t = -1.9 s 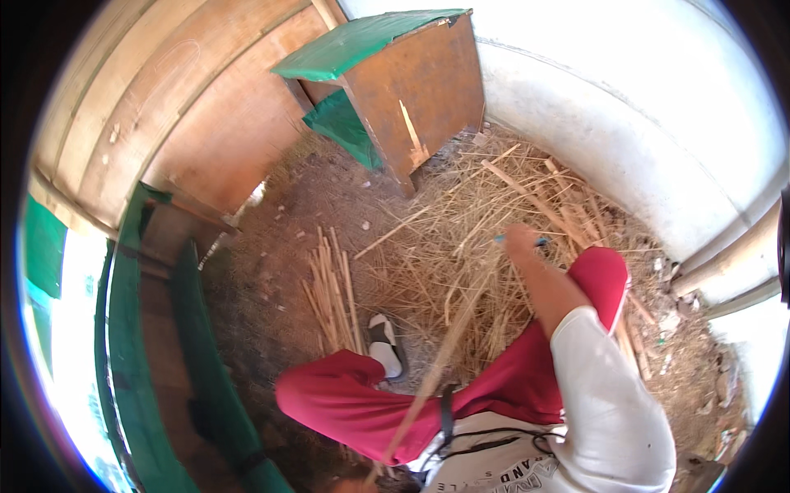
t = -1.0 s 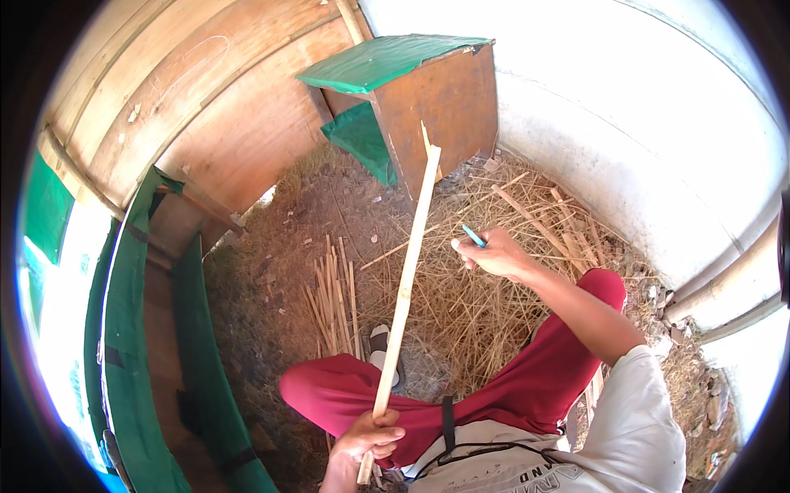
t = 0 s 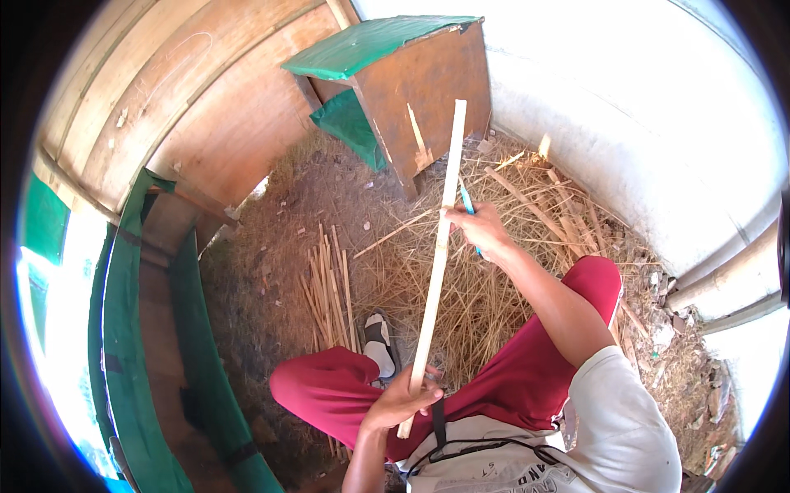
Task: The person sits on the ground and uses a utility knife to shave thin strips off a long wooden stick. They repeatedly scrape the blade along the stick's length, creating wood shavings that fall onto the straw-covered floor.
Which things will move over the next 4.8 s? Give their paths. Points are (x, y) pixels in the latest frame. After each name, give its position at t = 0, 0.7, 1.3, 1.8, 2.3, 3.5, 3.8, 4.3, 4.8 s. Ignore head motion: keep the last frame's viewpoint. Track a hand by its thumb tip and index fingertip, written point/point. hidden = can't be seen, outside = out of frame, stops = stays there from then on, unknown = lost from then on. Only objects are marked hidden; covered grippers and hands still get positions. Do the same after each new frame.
long flat wooden stick: (441, 255) (473, 193) (470, 206) (471, 209) (466, 207) (449, 220) (416, 249) (416, 281) (413, 313)
blue utility knife: (470, 211) (510, 195) (517, 189) (517, 188) (508, 188) (487, 197) (457, 240) (457, 255) (452, 261)
left hand: (438, 387)/(430, 373) (289, 408)/(303, 385) (330, 421)/(325, 415) (324, 380)/(299, 372) (385, 300)/(375, 289) (418, 281)/(431, 296) (395, 310)/(410, 324) (407, 330)/(418, 348) (404, 361)/(415, 378)
right hand: (446, 214)/(446, 219) (486, 177)/(484, 184) (493, 180)/(493, 179) (493, 178)/(492, 179) (488, 177)/(484, 183) (465, 189)/(462, 199) (451, 241)/(460, 248) (456, 255)/(459, 259) (453, 261)/(456, 265)

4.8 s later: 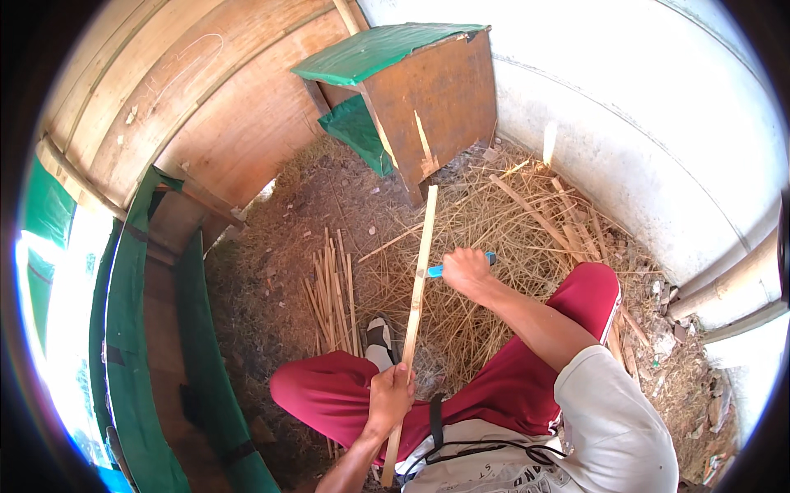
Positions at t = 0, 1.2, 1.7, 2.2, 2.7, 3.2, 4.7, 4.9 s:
long flat wooden stick: (415, 316) (407, 381) (410, 368) (400, 366) (404, 369) (380, 348) (425, 288) (421, 304)
blue utility knife: (454, 266) (490, 254) (487, 254) (477, 226) (487, 216) (479, 256) (450, 271) (451, 275)
thin wood shaving strip: hidden hidden (495, 167) (488, 170) (519, 170) (447, 222) hidden hidden
left hand: (404, 363)/(414, 380) (376, 433)/(385, 448) (377, 423)/(384, 437) (370, 421)/(379, 435) (373, 425)/(380, 439) (370, 403)/(379, 411) (408, 348)/(421, 362) (408, 354)/(420, 367)
right hand: (455, 267)/(459, 270) (489, 254)/(491, 255) (469, 255)/(478, 259) (457, 234)/(462, 229) (473, 213)/(472, 218) (469, 264)/(490, 266) (458, 273)/(463, 276) (457, 274)/(461, 279)

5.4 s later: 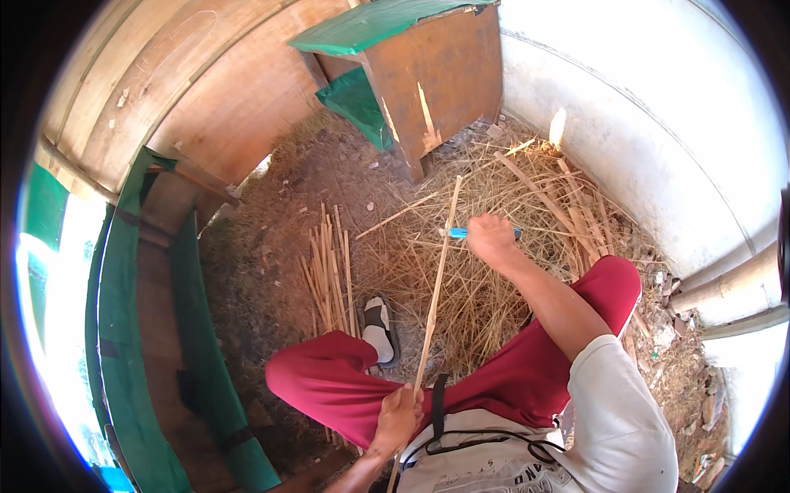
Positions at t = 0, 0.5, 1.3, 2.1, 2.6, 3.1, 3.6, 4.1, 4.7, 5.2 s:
long flat wooden stick: (430, 328) (386, 356) (422, 288) (428, 340) (425, 373) (388, 362) (401, 272) (427, 266) (441, 247) (474, 195)
blue utility knife: (475, 233) (493, 228) (453, 264) (475, 243) (495, 241) (490, 232) (468, 217) (460, 222) (476, 206) (530, 176)
left hand: (409, 384)/(421, 400) (362, 424)/(375, 439) (408, 344)/(423, 353) (406, 398)/(419, 411) (389, 432)/(404, 446) (357, 429)/(372, 438) (383, 352)/(402, 360) (410, 343)/(431, 352) (428, 349)/(434, 335) (273, 371)/(257, 364)
right hand: (478, 233)/(481, 233) (491, 232)/(495, 235) (460, 268)/(463, 269) (476, 243)/(478, 245) (491, 241)/(493, 242) (485, 240)/(497, 245) (441, 225)/(444, 234) (427, 225)/(435, 231) (448, 204)/(448, 209) (504, 157)/(505, 165)

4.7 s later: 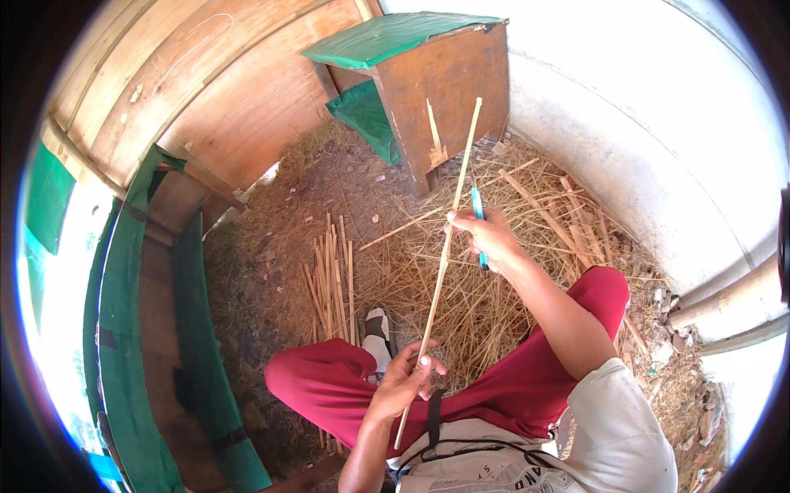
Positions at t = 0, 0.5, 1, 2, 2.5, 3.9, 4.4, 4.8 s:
long flat wooden stick: (444, 259) (477, 209) (481, 194) (475, 196) (474, 198) (458, 208) (457, 225) (449, 233)
blue utility knife: (479, 221) (532, 192) (534, 193) (532, 196) (531, 194) (505, 200) (501, 201) (493, 205)
left hand: (428, 356)/(434, 345) (273, 372)/(257, 365) (307, 411)/(301, 406) (387, 344)/(387, 352) (370, 351)/(370, 346) (400, 301)/(381, 283) (427, 270)/(440, 287) (419, 278)/(433, 296)
right hand: (452, 218)/(452, 223) (507, 174)/(508, 181) (513, 167)/(511, 180) (512, 168)/(512, 181) (509, 170)/(508, 183) (482, 182)/(486, 192) (472, 187)/(473, 192) (467, 194)/(467, 201)

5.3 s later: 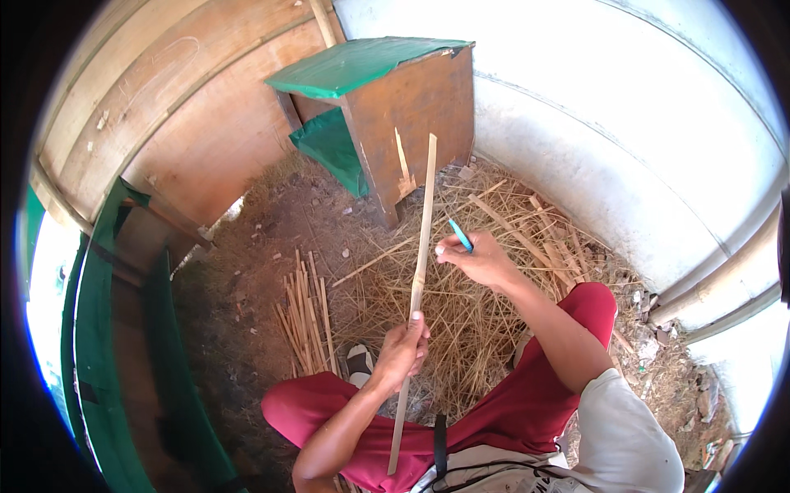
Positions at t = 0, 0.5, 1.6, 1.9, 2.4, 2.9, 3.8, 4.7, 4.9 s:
long flat wooden stick: (417, 287) (431, 303) (425, 346) (428, 384) (349, 436) (421, 338) (403, 322) (414, 346) (419, 377)
blue utility knife: (463, 238) (456, 283) (463, 284) (481, 277) (510, 279) (463, 277) (441, 297) (453, 288) (474, 273)
left hand: (419, 313)/(428, 337) (441, 335)/(430, 349) (427, 388)/(422, 389) (426, 430)/(417, 431) (366, 475)/(358, 484) (436, 399)/(416, 402) (428, 372)/(403, 385) (421, 400)/(408, 398) (417, 436)/(404, 437)
right hand: (442, 248)/(446, 252) (462, 289)/(472, 290) (460, 289)/(463, 290) (478, 282)/(480, 280) (503, 276)/(508, 276) (441, 270)/(439, 281) (441, 297)/(450, 301) (455, 287)/(459, 290) (471, 273)/(475, 274)

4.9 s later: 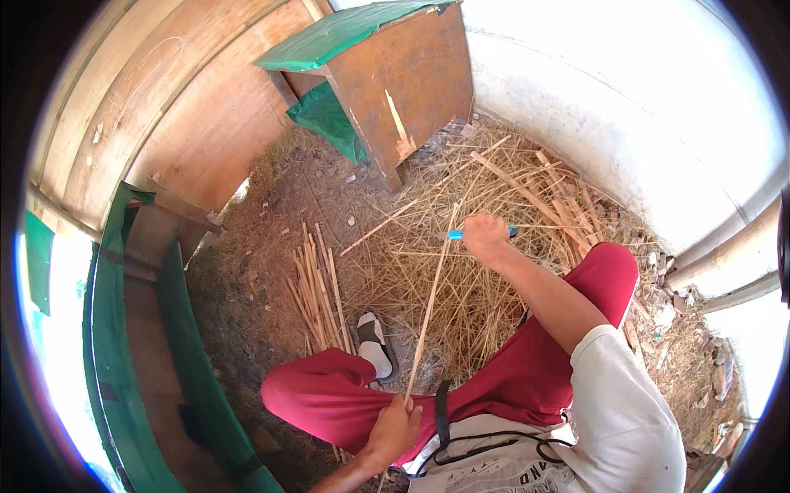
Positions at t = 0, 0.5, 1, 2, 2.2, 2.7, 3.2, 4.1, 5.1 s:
long flat wooden stick: (420, 345) (368, 403) (331, 272) (371, 264) (369, 264) (381, 248) (338, 225) (421, 134) (435, 182)
blue utility knife: (475, 233) (514, 226) (472, 199) (436, 227) (435, 226) (451, 212) (450, 202) (470, 194) (470, 193)
left hand: (419, 407)/(407, 408) (391, 467)/(377, 466) (297, 367)/(293, 373) (309, 300)/(310, 302) (308, 295)/(305, 299) (322, 298)/(305, 290) (251, 362)/(235, 356) (313, 414)/(280, 416) (356, 391)/(334, 380)
right hand: (473, 233)/(477, 234) (510, 228)/(514, 226) (459, 208)/(476, 214) (437, 227)/(432, 216) (437, 223)/(439, 219) (446, 203)/(452, 203) (432, 213)/(442, 201) (432, 195)/(434, 198) (431, 201)/(438, 207)

